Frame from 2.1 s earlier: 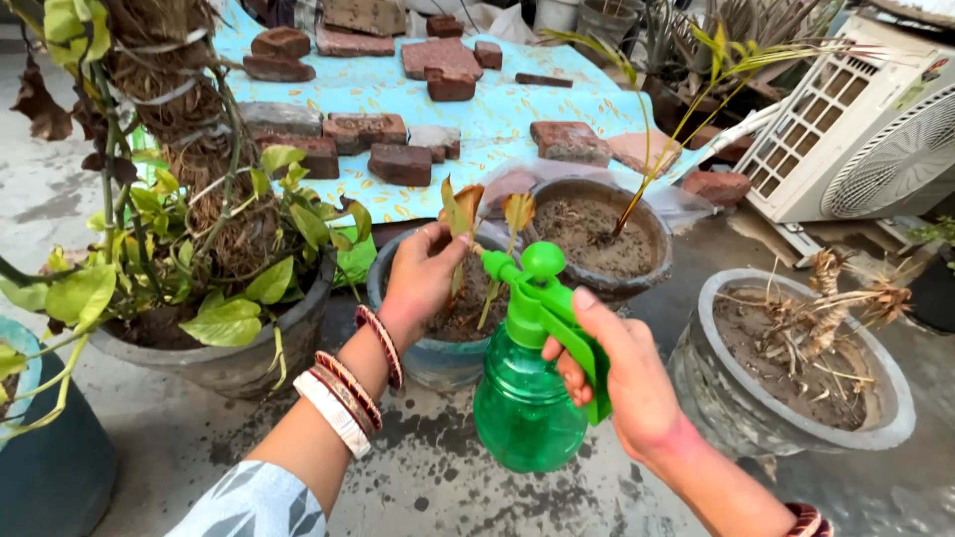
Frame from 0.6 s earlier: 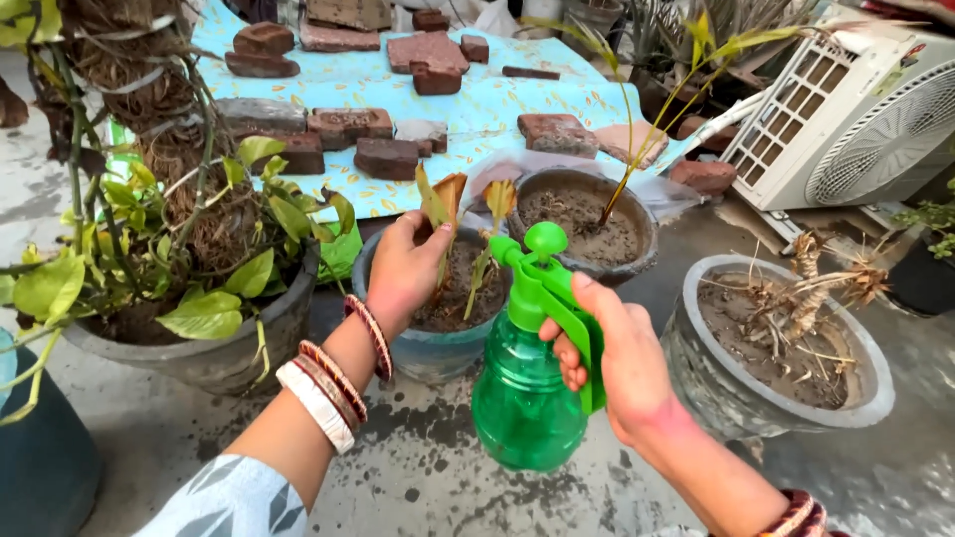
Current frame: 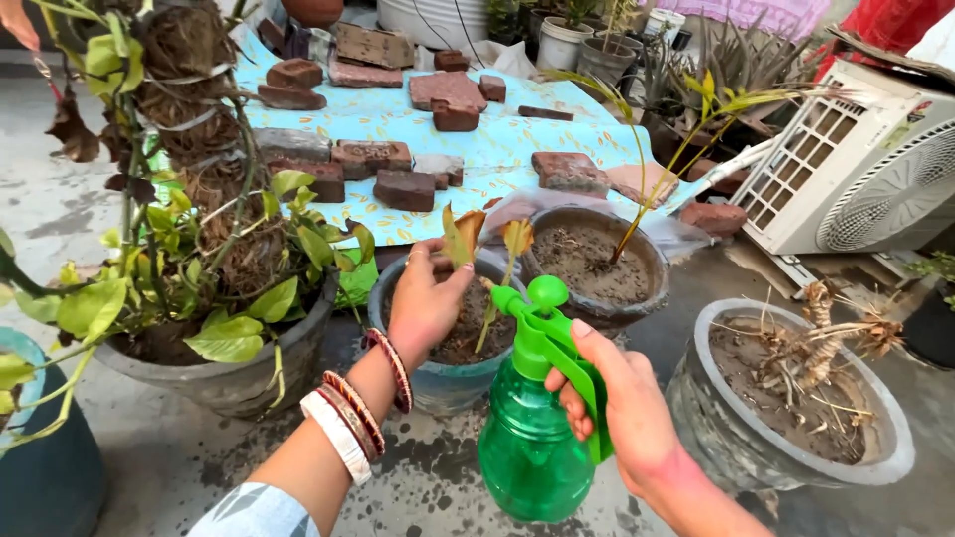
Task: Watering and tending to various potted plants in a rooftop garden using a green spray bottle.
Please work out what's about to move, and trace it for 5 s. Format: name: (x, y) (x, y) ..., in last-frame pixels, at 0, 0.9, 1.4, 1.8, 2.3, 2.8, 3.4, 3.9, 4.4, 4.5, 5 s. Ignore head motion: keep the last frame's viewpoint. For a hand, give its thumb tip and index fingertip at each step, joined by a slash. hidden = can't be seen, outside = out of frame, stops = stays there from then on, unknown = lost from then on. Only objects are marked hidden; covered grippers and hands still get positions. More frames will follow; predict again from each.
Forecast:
green pump spray bottle: (539, 404) (569, 390) (536, 383) (563, 370) (565, 386) (561, 343) (566, 336) (535, 363) (581, 346) (589, 350) (569, 386)
left hand: (468, 266)/(448, 243) (455, 256)/(457, 254) (464, 262)/(462, 260) (462, 257)/(464, 251) (488, 280)/(469, 257) (489, 272)/(473, 245) (480, 259)/(476, 251) (475, 261)/(472, 258) (491, 273)/(477, 256) (492, 274)/(454, 242) (495, 278)/(475, 249)
right hand: (585, 327)/(557, 386) (599, 325)/(586, 387) (603, 312)/(569, 381) (624, 316)/(593, 374) (629, 333)/(597, 389) (620, 275)/(601, 339) (631, 262)/(604, 314) (604, 275)/(573, 339) (660, 278)/(618, 329) (662, 280)/(620, 328) (641, 308)/(605, 354)

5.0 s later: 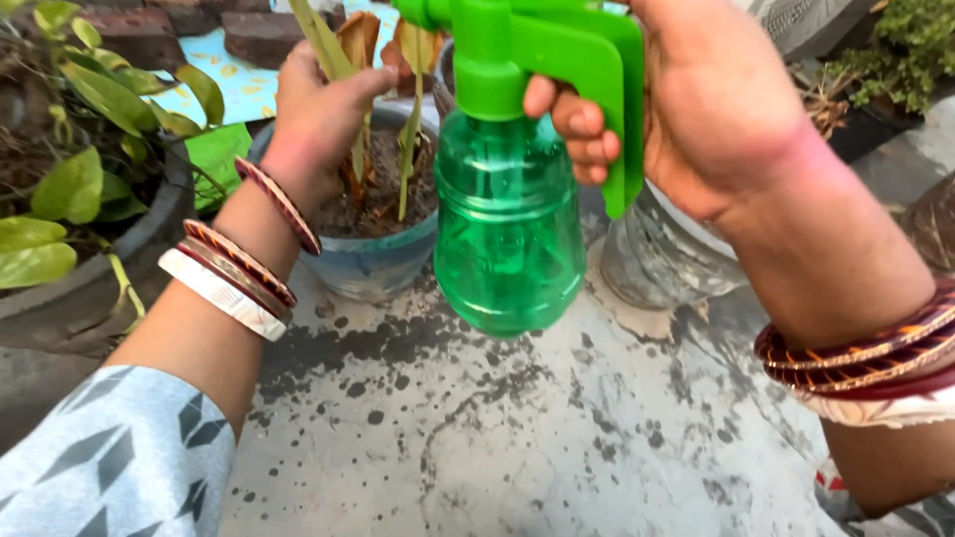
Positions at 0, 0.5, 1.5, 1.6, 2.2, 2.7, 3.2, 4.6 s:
green pump spray bottle: (507, 149) (528, 141) (444, 105) (445, 88) (477, 93) (520, 174) (490, 204) (483, 219)
left hand: (390, 71)/(355, 38) (386, 61)/(368, 35) outside outside outside (330, 2)/outside (352, 115)/(317, 64) (354, 76)/(351, 82)
right hand: outside/(555, 82) outside/(550, 80) outside/(494, 68) outside/(496, 42) outside/(547, 42) (611, 47)/(552, 155) (567, 91)/(514, 192) (554, 136)/(517, 226)

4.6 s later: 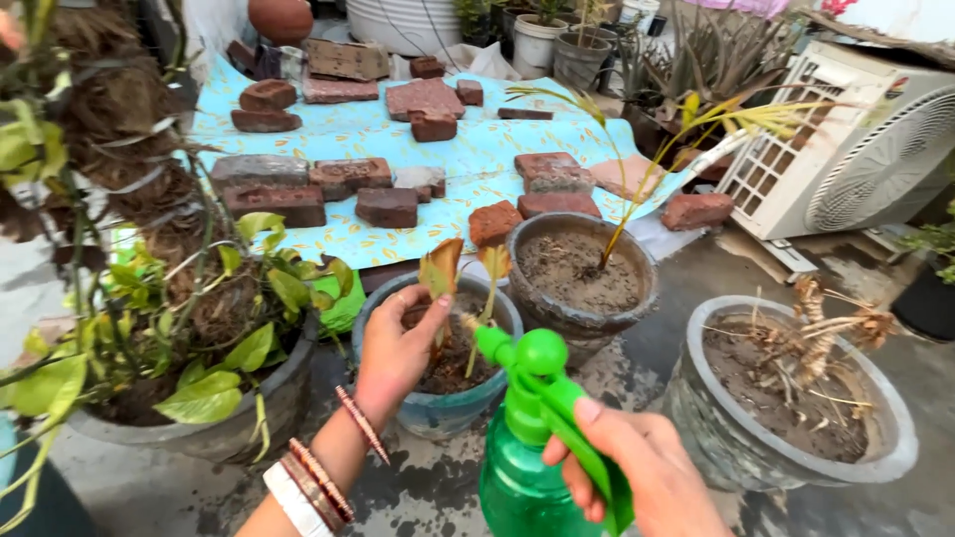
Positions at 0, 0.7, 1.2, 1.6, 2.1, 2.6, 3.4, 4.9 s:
green pump spray bottle: (534, 455) (544, 447) (547, 445) (521, 447) (534, 429) (554, 422) (562, 378) (251, 441)
left hand: (447, 301)/(444, 298) (445, 300)/(437, 289) (453, 315)/(444, 301) (432, 315)/(411, 285) (423, 314)/(408, 293) (424, 322)/(415, 304) (432, 331)/(424, 310) (192, 385)/(166, 368)
right hand: (595, 399)/(562, 459) (608, 381)/(567, 439) (612, 380)/(569, 437) (587, 375)/(544, 429) (605, 340)/(560, 398) (588, 355)/(571, 415) (637, 321)/(593, 380) (267, 329)/(265, 406)

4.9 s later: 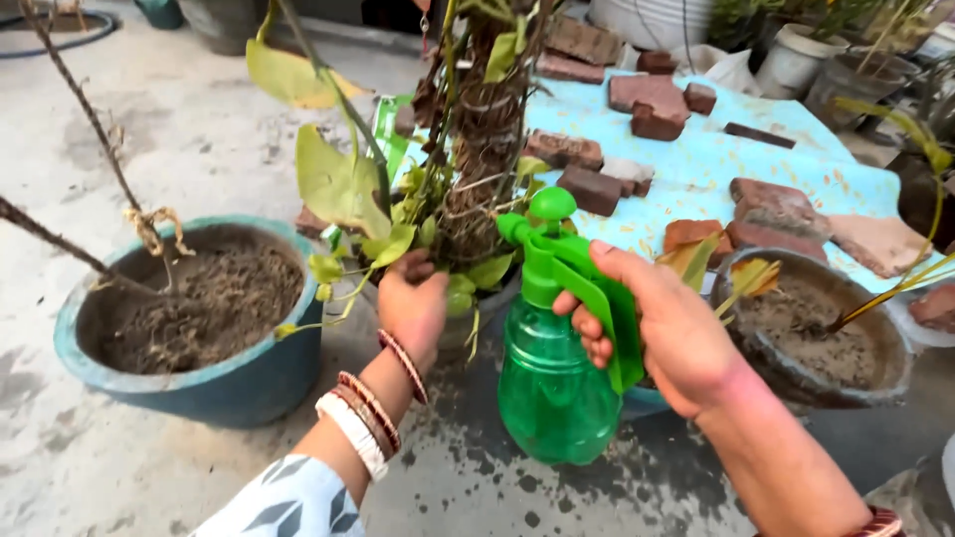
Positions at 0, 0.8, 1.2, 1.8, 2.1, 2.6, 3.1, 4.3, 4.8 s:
green pump spray bottle: (555, 331) (578, 260) (612, 185) (628, 204) (617, 217) (583, 252) (544, 274) (507, 334) (511, 320)
left hand: (444, 276)/(426, 256) (457, 273)/(419, 242) (454, 269)/(420, 236) (448, 264)/(412, 239) (451, 270)/(412, 242) (453, 272)/(409, 239) (443, 270)/(424, 249) (431, 260)/(403, 265) (446, 285)/(410, 276)
right hand: (606, 246)/(570, 309) (763, 146)/(653, 243) (847, 113)/(733, 185) (820, 149)/(721, 204) (808, 153)/(701, 213) (697, 154)/(630, 214) (609, 179)/(564, 239) (555, 272)/(528, 335) (561, 256)/(527, 320)

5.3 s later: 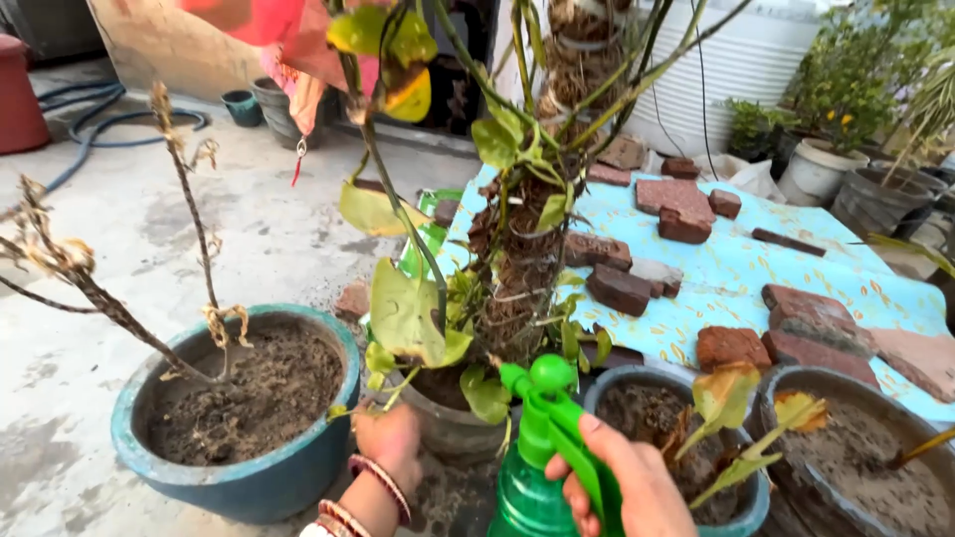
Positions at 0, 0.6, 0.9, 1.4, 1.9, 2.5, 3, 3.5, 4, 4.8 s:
green pump spray bottle: (543, 477) (506, 476) (519, 483) (582, 462) (578, 472) (578, 462) (558, 489) (561, 508) outside outside
left hand: (413, 407)/(395, 397) (416, 378)/(414, 366) (396, 372)/(396, 372) (488, 410)/(472, 414) (466, 397)/(472, 392) (469, 397)/(479, 398) (476, 395)/(483, 394) (482, 398)/(491, 397) (490, 428)/(496, 428) outside
right hand: (590, 414)/(561, 473) (561, 467)/(545, 462) (575, 457)/(558, 459) (622, 434)/(609, 454) (639, 424)/(612, 484) (628, 412)/(593, 458) (610, 431)/(572, 481) (609, 434)/(568, 481) outside outside

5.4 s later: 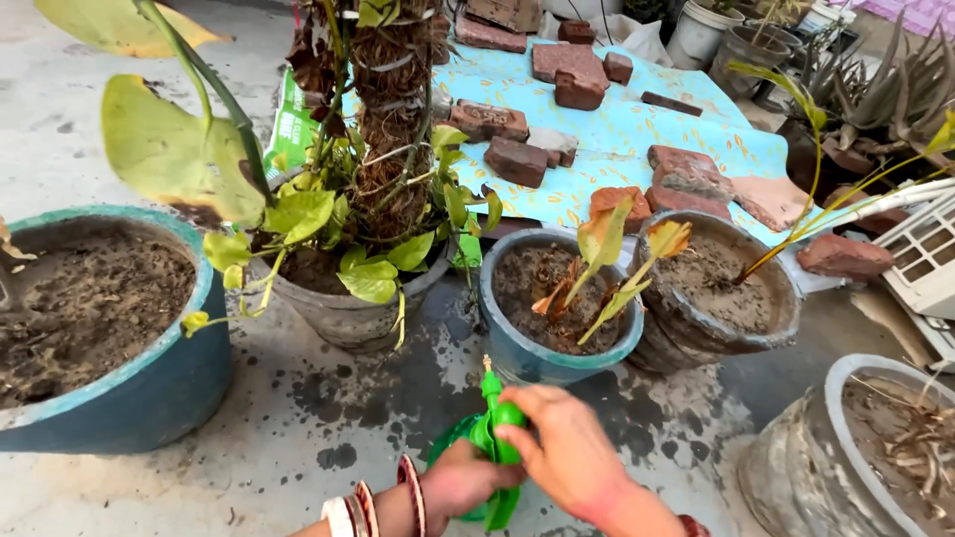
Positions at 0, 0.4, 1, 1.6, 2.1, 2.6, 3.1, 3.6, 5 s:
left hand: (522, 466)/(515, 465) (520, 496)/(513, 483) (526, 485)/(511, 482) (525, 482)/(516, 476) (515, 482)/(511, 474) (514, 478)/(513, 473) (514, 472)/(504, 474) (515, 465)/(506, 464) (513, 474)/(508, 468)
right hand: (502, 429)/(505, 396) (509, 447)/(509, 409) (528, 414)/(535, 373) (513, 424)/(520, 389) (502, 433)/(509, 401) (503, 431)/(510, 403) (506, 406)/(512, 379) (509, 381)/(517, 352) (497, 427)/(510, 401)

